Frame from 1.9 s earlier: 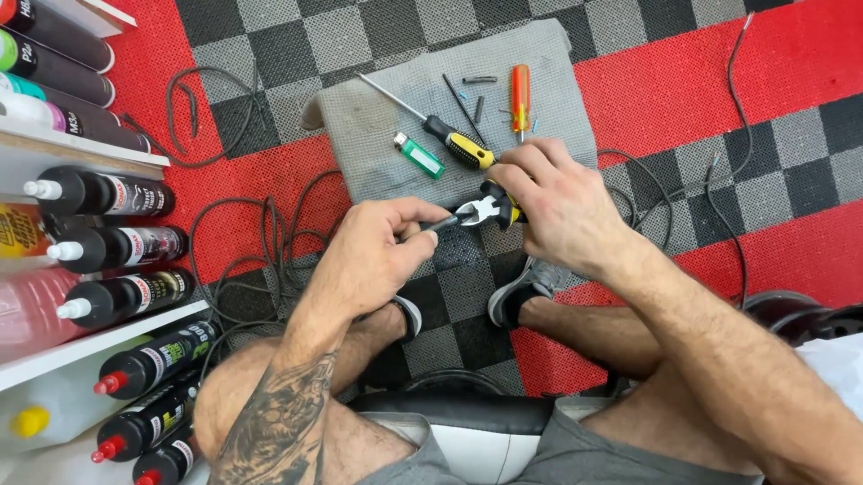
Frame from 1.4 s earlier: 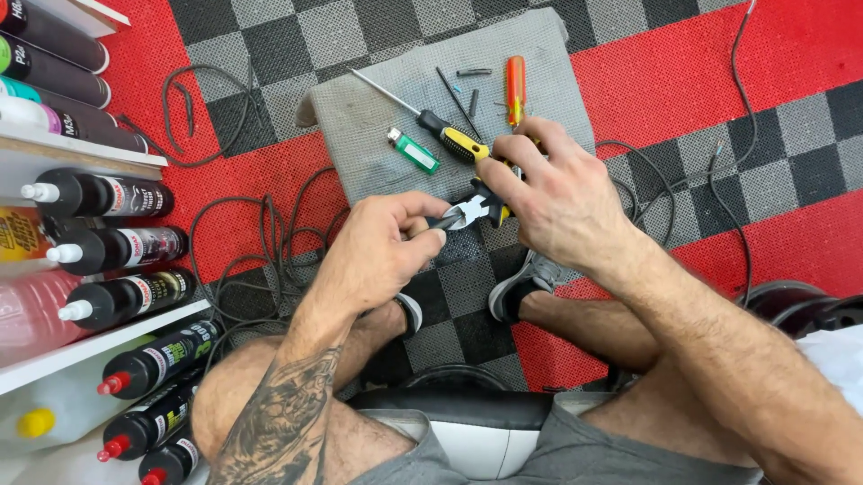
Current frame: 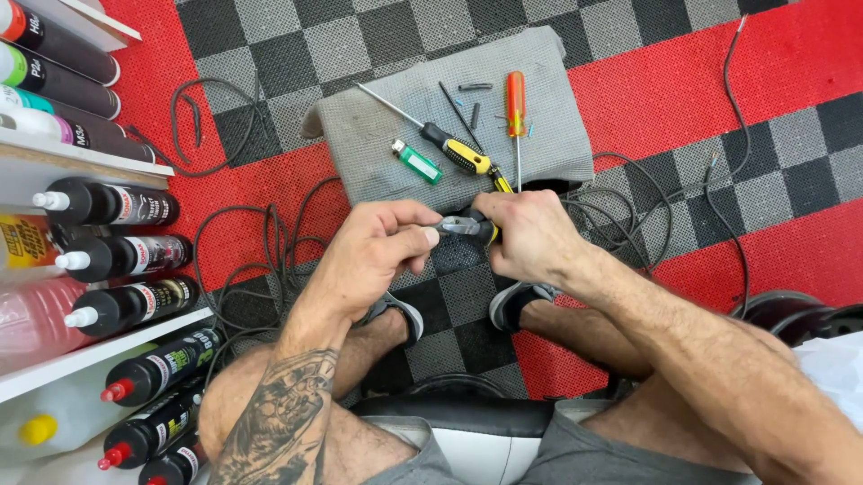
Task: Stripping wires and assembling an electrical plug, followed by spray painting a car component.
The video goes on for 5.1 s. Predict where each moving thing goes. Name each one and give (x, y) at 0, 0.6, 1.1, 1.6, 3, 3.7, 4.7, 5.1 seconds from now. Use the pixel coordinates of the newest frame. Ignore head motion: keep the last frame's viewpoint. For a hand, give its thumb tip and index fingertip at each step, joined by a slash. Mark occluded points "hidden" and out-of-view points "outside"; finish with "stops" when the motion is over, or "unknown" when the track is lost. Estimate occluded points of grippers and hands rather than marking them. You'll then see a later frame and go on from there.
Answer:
yellow and black cutting pliers: (480, 230) (493, 200) (494, 215) (489, 220) (519, 179) (542, 206) (499, 222) (494, 225)
long black electrical cable: (434, 228) (439, 224) (447, 235) (449, 239) (461, 219) (475, 225) (463, 242) (459, 243)
left hand: (433, 234)/(450, 227) (438, 239)/(456, 221) (453, 251)/(464, 234) (454, 254)/(463, 233) (458, 239)/(458, 214) (482, 245)/(476, 215) (473, 261)/(477, 242) (469, 260)/(473, 241)
right hand: (503, 243)/(488, 232) (516, 221)/(484, 189) (525, 179)/(483, 174) (522, 194)/(492, 197) (483, 209)/(481, 201) (548, 205)/(526, 173) (512, 191)/(479, 155) (503, 198)/(481, 165)

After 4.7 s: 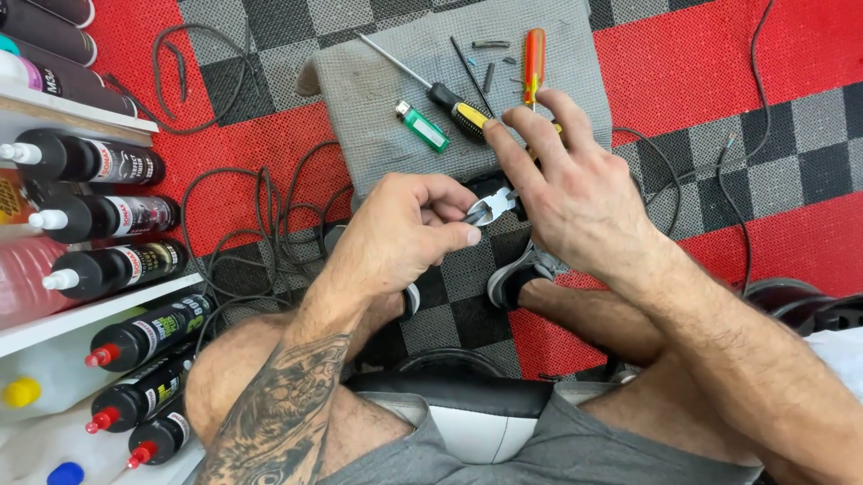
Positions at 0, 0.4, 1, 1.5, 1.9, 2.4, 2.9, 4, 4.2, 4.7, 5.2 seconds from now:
yellow and black cutting pliers: (510, 198) (504, 201) (500, 207) (495, 212) (492, 182) (566, 187) (564, 228) (599, 215) (594, 223) (555, 233) (555, 252)
long black electrical cable: (469, 218) (464, 219) (460, 220) (459, 221) (458, 207) (493, 219) (469, 244) (531, 226) (512, 239) (504, 215) (494, 205)
left hand: (478, 239)/(484, 218) (474, 238)/(479, 217) (466, 239)/(473, 212) (465, 240)/(472, 218) (455, 229)/(462, 198) (493, 212)/(508, 208) (483, 175)/(467, 204) (526, 227)/(513, 230) (517, 210)/(514, 238) (497, 191)/(491, 219) (482, 174)/(485, 188)
right hand: (526, 165)/(493, 122) (516, 171)/(493, 133) (513, 230)/(509, 192) (488, 228)/(495, 195) (493, 204)/(496, 174) (506, 228)/(505, 217) (501, 259)/(498, 246) (523, 237)/(527, 228) (510, 247)/(515, 238) (501, 219)/(520, 210) (525, 208)/(526, 243)

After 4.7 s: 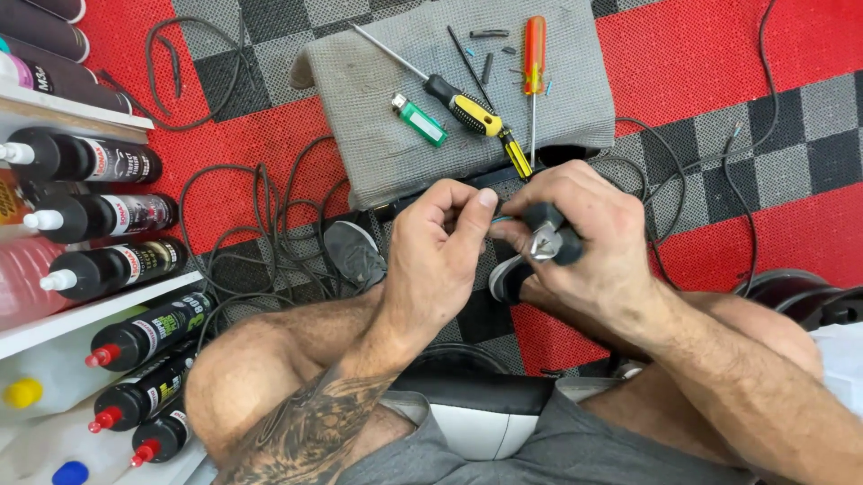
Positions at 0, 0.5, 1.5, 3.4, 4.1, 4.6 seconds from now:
yellow and black cutting pliers: (549, 238) (549, 258) (607, 431) hidden (581, 359) (544, 241)
long black electrical cable: (496, 220) (485, 210) (526, 416) outside (593, 332) (490, 243)
left hand: (489, 195)/(483, 223) (472, 177)/(476, 191) (548, 434)/(456, 445) outside (570, 349)/(584, 323) (480, 243)/(482, 235)
right hand: (493, 224)/(512, 215) (517, 212)/(520, 248) (547, 443)/(574, 449) outside (542, 456)/(515, 383) (577, 254)/(572, 239)

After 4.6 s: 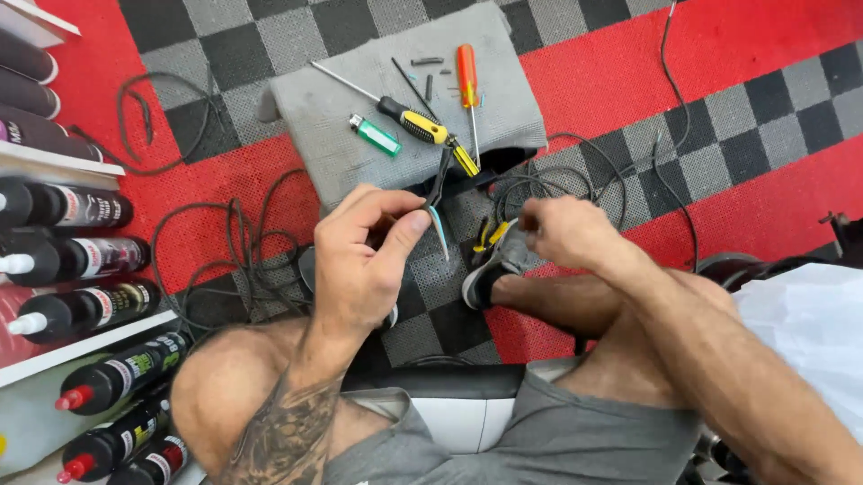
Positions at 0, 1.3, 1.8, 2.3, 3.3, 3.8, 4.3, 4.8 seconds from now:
yellow and black cutting pliers: (499, 234) (434, 240) (460, 236) (436, 225) (500, 156) (537, 157) (501, 175) (462, 191)
long black electrical cable: (431, 207) (389, 208) (414, 212) (404, 207) (436, 186) (457, 209) (431, 191) (412, 172)
left hand: (422, 207)/(424, 203) (376, 201)/(386, 201) (406, 212)/(407, 207) (414, 189)/(408, 191) (429, 187)/(440, 176) (451, 219)/(456, 210) (435, 200)/(430, 199) (416, 181)/(413, 175)
right hand: (528, 242)/(523, 230) (448, 274)/(435, 282) (441, 260)/(472, 260) (435, 246)/(438, 230) (454, 195)/(463, 180) (469, 179)/(480, 166) (479, 214)/(473, 185) (469, 222)/(449, 184)

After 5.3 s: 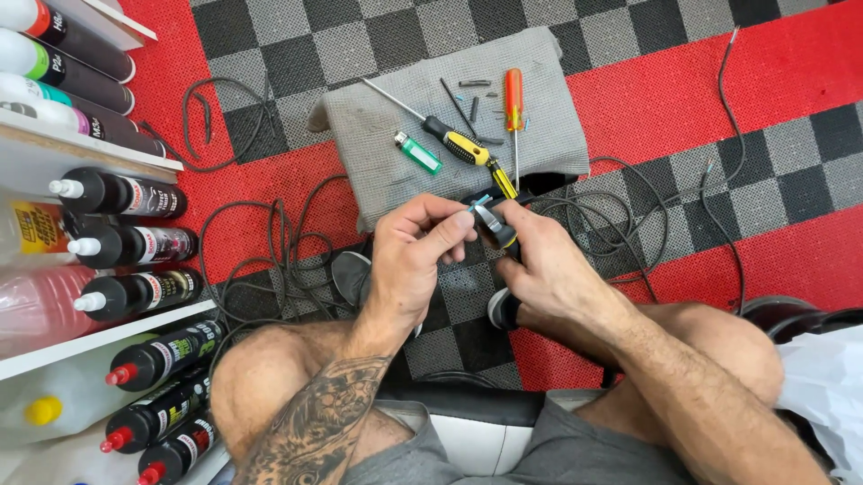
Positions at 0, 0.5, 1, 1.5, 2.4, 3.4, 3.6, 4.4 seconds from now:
yellow and black cutting pliers: (498, 229) (491, 224) (460, 196) (438, 192) (438, 168) (435, 178) (434, 180) (465, 152)
long black electrical cable: (469, 209) (447, 206) (411, 174) (395, 170) (395, 156) (390, 162) (391, 163) (424, 161)
left hand: (469, 215)/(470, 212) (465, 209)/(459, 202) (446, 182)/(421, 172) (429, 174)/(396, 179) (401, 156)/(413, 164) (422, 164)/(401, 167) (423, 159)/(393, 178) (431, 171)/(435, 160)
right hand: (503, 260)/(485, 225) (500, 260)/(483, 232) (469, 234)/(454, 228) (444, 219)/(433, 200) (456, 199)/(434, 168) (443, 212)/(429, 207) (439, 216)/(425, 199) (453, 182)/(450, 157)

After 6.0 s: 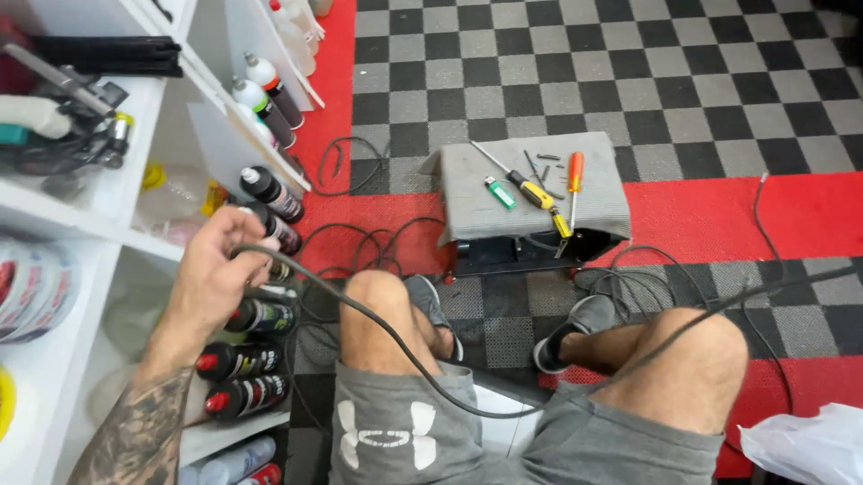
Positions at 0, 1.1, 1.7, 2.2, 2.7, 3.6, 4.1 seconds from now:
yellow and black cutting pliers: hidden (344, 183) (274, 240) (249, 327) (382, 164) (409, 208) (418, 239)
long black electrical cable: (405, 350) (288, 247) (237, 316) (229, 366) (320, 235) (349, 246) (361, 251)
left hand: (273, 246)/(263, 243) (276, 307)/(283, 300) (240, 374)/(228, 398) (248, 361)/(247, 362) (318, 387)/(314, 390) (340, 408)/(345, 404) (328, 291)/(328, 285)
right hand: (808, 201)/(816, 212) (325, 179)/(311, 172) (264, 268)/(256, 246) (248, 345)/(224, 316) (373, 183)/(372, 163) (402, 224)/(402, 209) (409, 253)/(413, 242)

